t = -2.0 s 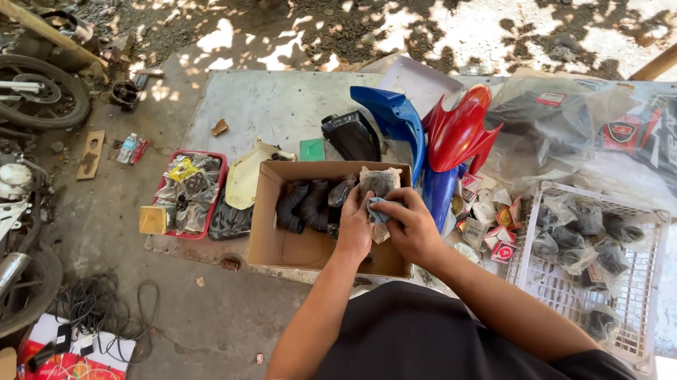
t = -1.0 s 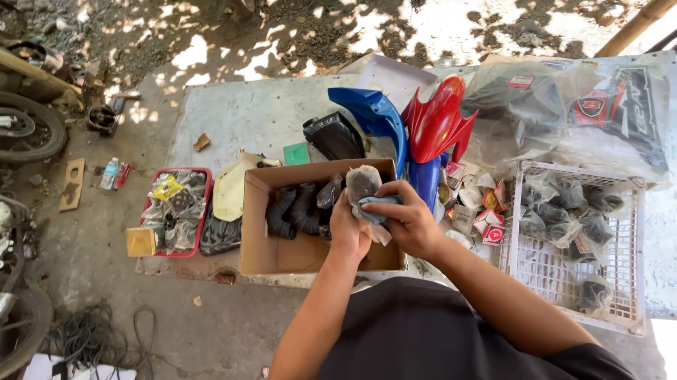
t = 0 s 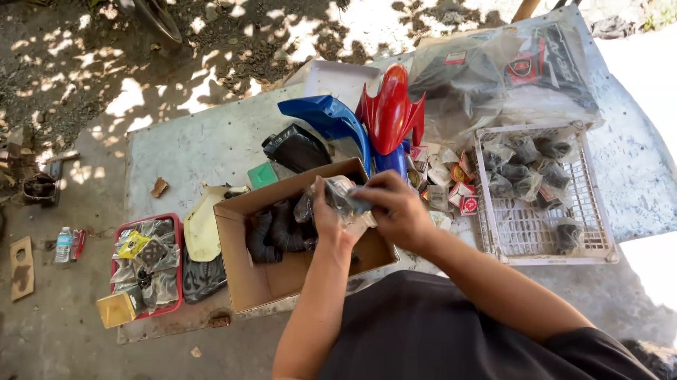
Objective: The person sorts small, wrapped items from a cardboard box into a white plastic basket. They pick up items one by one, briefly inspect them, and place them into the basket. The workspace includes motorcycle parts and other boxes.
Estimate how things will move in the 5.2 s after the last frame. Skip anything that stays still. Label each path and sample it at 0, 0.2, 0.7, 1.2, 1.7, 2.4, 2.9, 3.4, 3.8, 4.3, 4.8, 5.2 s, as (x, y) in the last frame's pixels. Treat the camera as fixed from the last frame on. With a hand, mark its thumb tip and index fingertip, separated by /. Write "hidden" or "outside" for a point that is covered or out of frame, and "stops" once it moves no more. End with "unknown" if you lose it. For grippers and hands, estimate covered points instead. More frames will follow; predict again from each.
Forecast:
small blue-grey cloth: (360, 197) (361, 219) (384, 187) (391, 169) (383, 191) (376, 193) (381, 191) (368, 201) (380, 186) (384, 189) (361, 213) (365, 214)
black rubber part in clear plastic bag: (341, 201) (334, 205) (353, 198) (360, 207) (362, 204) (367, 217) (352, 205) (331, 202) (335, 194) (355, 205) (358, 206) (366, 203)
left hand: (317, 178)/(340, 180) (305, 177)/(328, 181) (330, 180)/(343, 174) (344, 191)/(349, 176) (340, 187)/(353, 172) (352, 189)/(370, 189) (326, 190)/(350, 185) (305, 180)/(337, 174) (302, 174)/(340, 167) (340, 189)/(357, 181) (344, 189)/(364, 188) (349, 192)/(368, 188)
right hand: (377, 206)/(352, 196) (373, 219)/(354, 222) (390, 197)/(378, 179) (403, 176)/(388, 161) (394, 197)/(373, 187) (390, 195)/(369, 190) (393, 191)/(374, 188) (384, 207)/(367, 198) (395, 196)/(377, 183) (397, 197)/(381, 181) (376, 213)/(348, 213) (376, 218)/(357, 212)

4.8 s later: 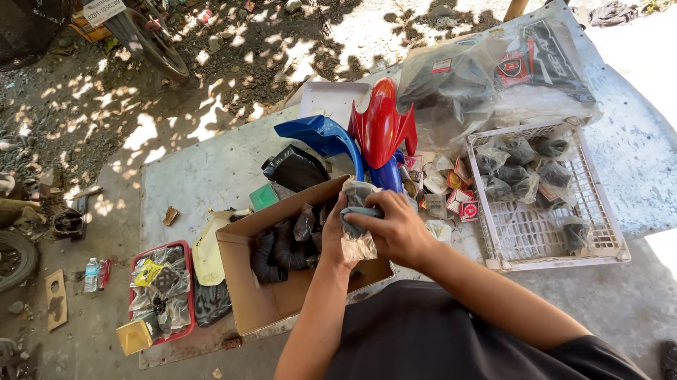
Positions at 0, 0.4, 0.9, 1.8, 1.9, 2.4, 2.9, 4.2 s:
small blue-grey cloth: (359, 218) (363, 220) (362, 221) (388, 185) (376, 207) (373, 204) (365, 202) (371, 209)
black rubber part in clear plastic bag: (358, 211) (365, 208) (361, 207) (359, 214) (360, 213) (361, 217) (353, 207) (361, 232)
left hand: (341, 196)/(362, 193) (347, 198)/(366, 193) (339, 193)/(362, 194) (344, 206)/(357, 201) (345, 205)/(361, 199) (353, 206)/(362, 200) (321, 201)/(346, 195) (350, 226)/(350, 222)
right hand: (374, 218)/(345, 219) (374, 223)/(354, 218) (377, 217)/(353, 223) (399, 183)/(377, 180) (387, 203)/(364, 206) (388, 205)/(365, 202) (376, 203)/(355, 198) (384, 210)/(364, 196)

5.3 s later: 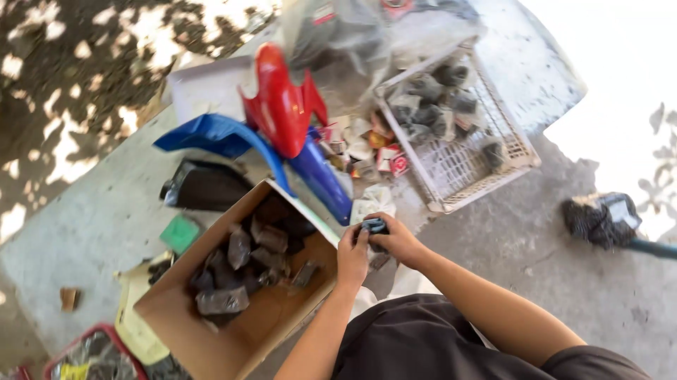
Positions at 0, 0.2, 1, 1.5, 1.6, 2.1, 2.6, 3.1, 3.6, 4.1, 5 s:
small blue-grey cloth: (374, 226) (422, 210) (452, 168) (467, 182) (449, 187) (302, 268) (300, 265) (298, 325) (280, 347) (295, 329) (299, 252)
black rubber part in clear plastic bag: (443, 125) (443, 125) (449, 151) (472, 152) (445, 156) (305, 252) (297, 314) (285, 321) (266, 317) (250, 324) (289, 305)
left hand: (365, 231)/(367, 224) (408, 209)/(409, 208) (440, 156)/(437, 157) (453, 169)/(445, 164) (441, 166)/(423, 169) (286, 245)/(295, 229) (275, 303)/(296, 288) (253, 306)/(286, 286) (239, 297)/(271, 293) (217, 317)/(256, 292) (256, 291)/(277, 275)
right hand: (367, 242)/(362, 221) (411, 216)/(414, 204) (445, 169)/(447, 162) (460, 190)/(457, 175) (444, 197)/(439, 179) (318, 266)/(291, 257) (314, 252)/(292, 267) (314, 311)/(289, 328) (296, 337)/(271, 351) (308, 326)/(283, 324) (315, 250)/(290, 240)

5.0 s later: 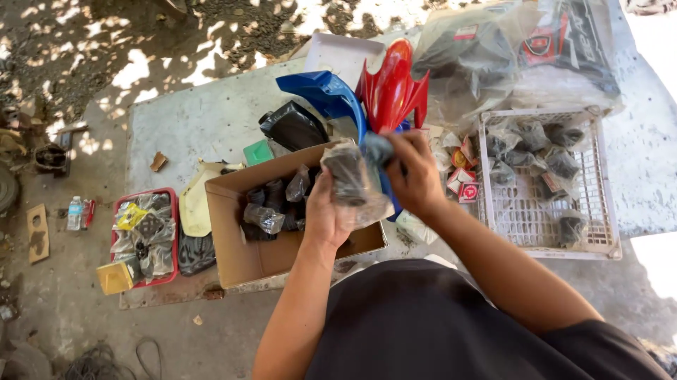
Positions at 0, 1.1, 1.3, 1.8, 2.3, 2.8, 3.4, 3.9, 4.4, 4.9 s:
small blue-grey cloth: (378, 149) (372, 165) (352, 178) (348, 201) (380, 149) (368, 210) (388, 185) (363, 213) (357, 195) (348, 193)
black rubber part in clear plastic bag: (351, 182) (351, 187) (347, 180) (355, 188) (359, 197) (334, 180) (355, 187) (359, 194) (357, 188) (351, 196)
left hand: (329, 163)/(349, 162) (329, 172)/(348, 167) (321, 170)/(347, 163) (332, 178)/(354, 183) (345, 174)/(373, 183) (300, 158)/(341, 165) (336, 175)/(353, 173) (335, 194)/(350, 191) (339, 182)/(360, 180) (335, 188)/(354, 190)
right hand: (389, 155)/(377, 133) (387, 163)/(362, 165) (370, 182)/(348, 175) (372, 191)/(346, 199) (400, 149)/(378, 148) (382, 217)/(372, 210) (410, 188)/(389, 178) (380, 204)/(358, 211) (369, 210)/(359, 190) (373, 192)/(351, 189)

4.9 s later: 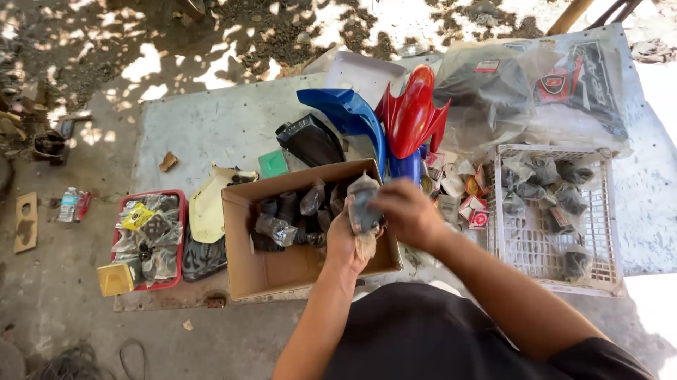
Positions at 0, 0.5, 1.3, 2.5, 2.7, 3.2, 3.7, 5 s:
small blue-grey cloth: (366, 206) (397, 199) (376, 211) (398, 201) (394, 193) (374, 200) (380, 205) (375, 208)
black rubber part in clear plastic bag: (363, 208) (367, 210) (372, 196) (370, 212) (361, 203) (363, 204) (333, 197) (372, 189)
left hand: (346, 199)/(366, 202) (353, 203)/(370, 209) (348, 196)/(379, 200) (377, 220)/(366, 192) (381, 212)/(361, 197) (351, 196)/(368, 189) (313, 188)/(330, 186) (357, 184)/(375, 191)
right hand: (390, 206)/(370, 202) (414, 198)/(399, 192) (391, 211)/(374, 207) (409, 195)/(392, 187) (412, 197)/(388, 181) (391, 197)/(368, 190) (391, 205)/(371, 202) (392, 204)/(364, 204)

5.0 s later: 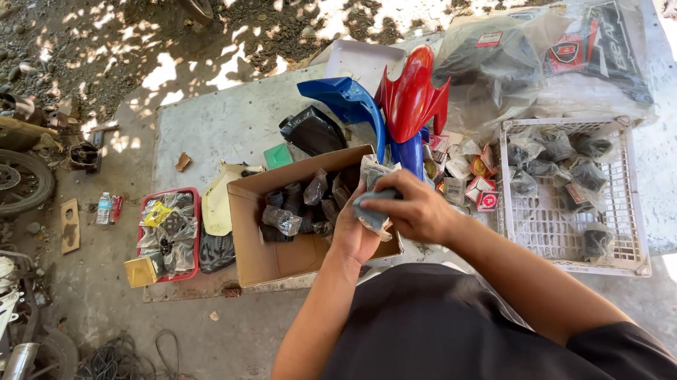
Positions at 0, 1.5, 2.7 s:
small blue-grey cloth: (373, 206) (378, 221) (384, 204)
left hand: (358, 182)/(377, 188) (347, 193)/(359, 189) (357, 192)/(372, 178)
right hand: (392, 202)/(362, 203) (392, 222)/(372, 222) (401, 204)/(379, 200)

